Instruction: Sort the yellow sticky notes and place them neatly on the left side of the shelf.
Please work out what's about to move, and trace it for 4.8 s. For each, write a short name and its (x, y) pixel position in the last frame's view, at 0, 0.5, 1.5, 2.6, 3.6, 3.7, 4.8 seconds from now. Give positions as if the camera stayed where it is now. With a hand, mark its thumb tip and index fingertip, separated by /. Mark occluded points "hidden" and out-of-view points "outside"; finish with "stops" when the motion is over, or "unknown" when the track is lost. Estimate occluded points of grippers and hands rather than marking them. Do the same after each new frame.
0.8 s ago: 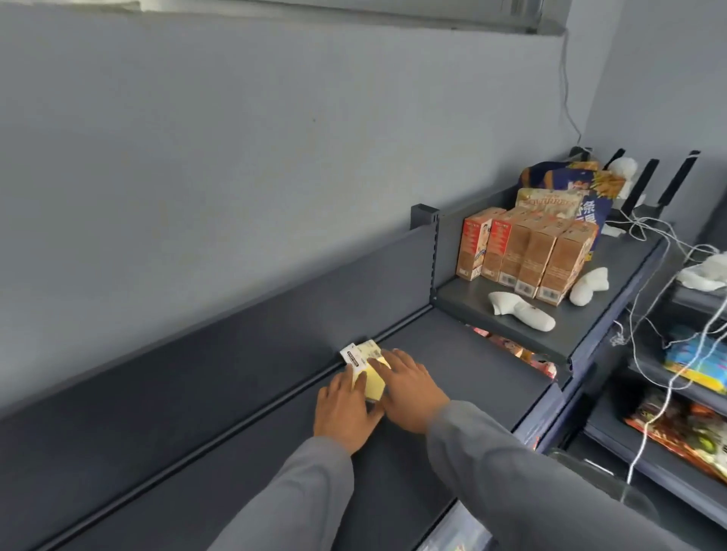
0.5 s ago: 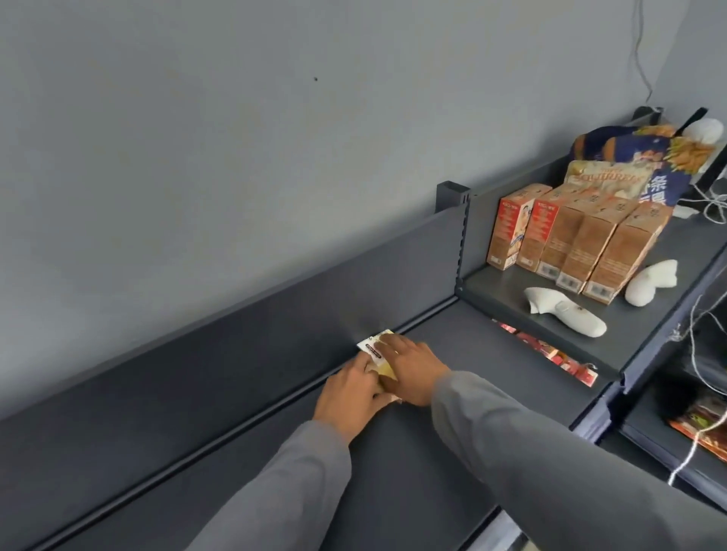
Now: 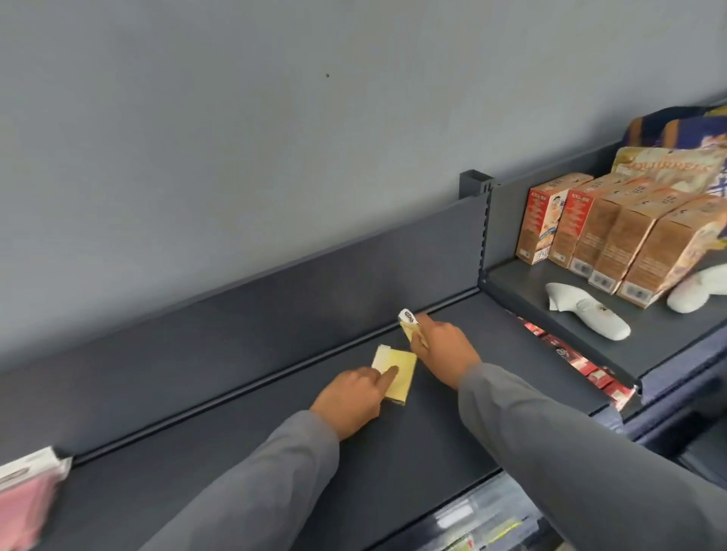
yellow sticky note pack: (395, 373) (305, 348) outside outside stops
narrow yellow sticky note pack: (411, 328) (376, 375) (52, 542) outside outside outside outside
left hand: (362, 411)/(380, 383) (292, 381)/(289, 393) outside outside outside outside outside
right hand: (416, 338)/(416, 327) (373, 375)/(366, 359) outside outside outside outside outside

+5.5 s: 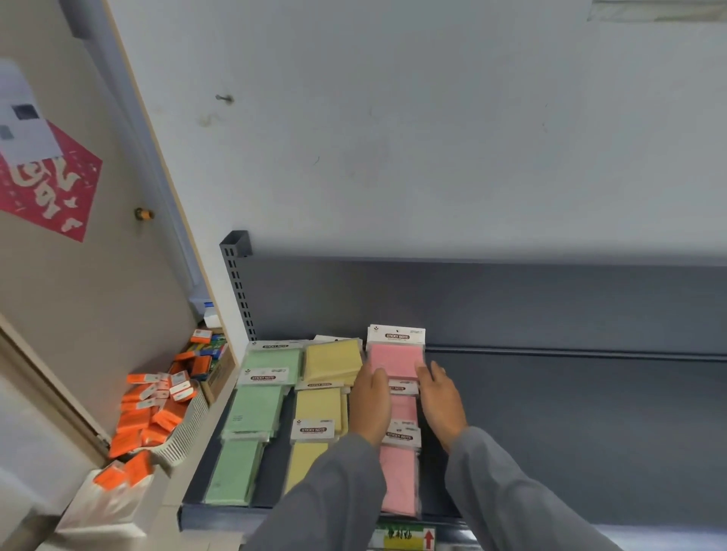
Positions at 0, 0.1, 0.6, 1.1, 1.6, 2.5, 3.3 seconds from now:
yellow sticky note pack: (333, 359) (333, 359) (333, 359) (333, 359) (336, 358) (331, 357) (312, 361)
narrow yellow sticky note pack: (308, 457) (308, 457) (316, 454) (323, 460) (312, 469) (312, 469) hidden
left hand: (379, 371)/(395, 368) (361, 374)/(379, 360) (296, 428)/(311, 411) (315, 447)/(313, 408) (313, 379)/(322, 353) (245, 365)/(244, 349) (243, 372)/(249, 359)
right hand: (420, 360)/(414, 363) (426, 358)/(418, 355) (314, 425)/(326, 406) (322, 443)/(319, 432) (350, 377)/(335, 371) (315, 373)/(315, 359) (272, 372)/(263, 375)

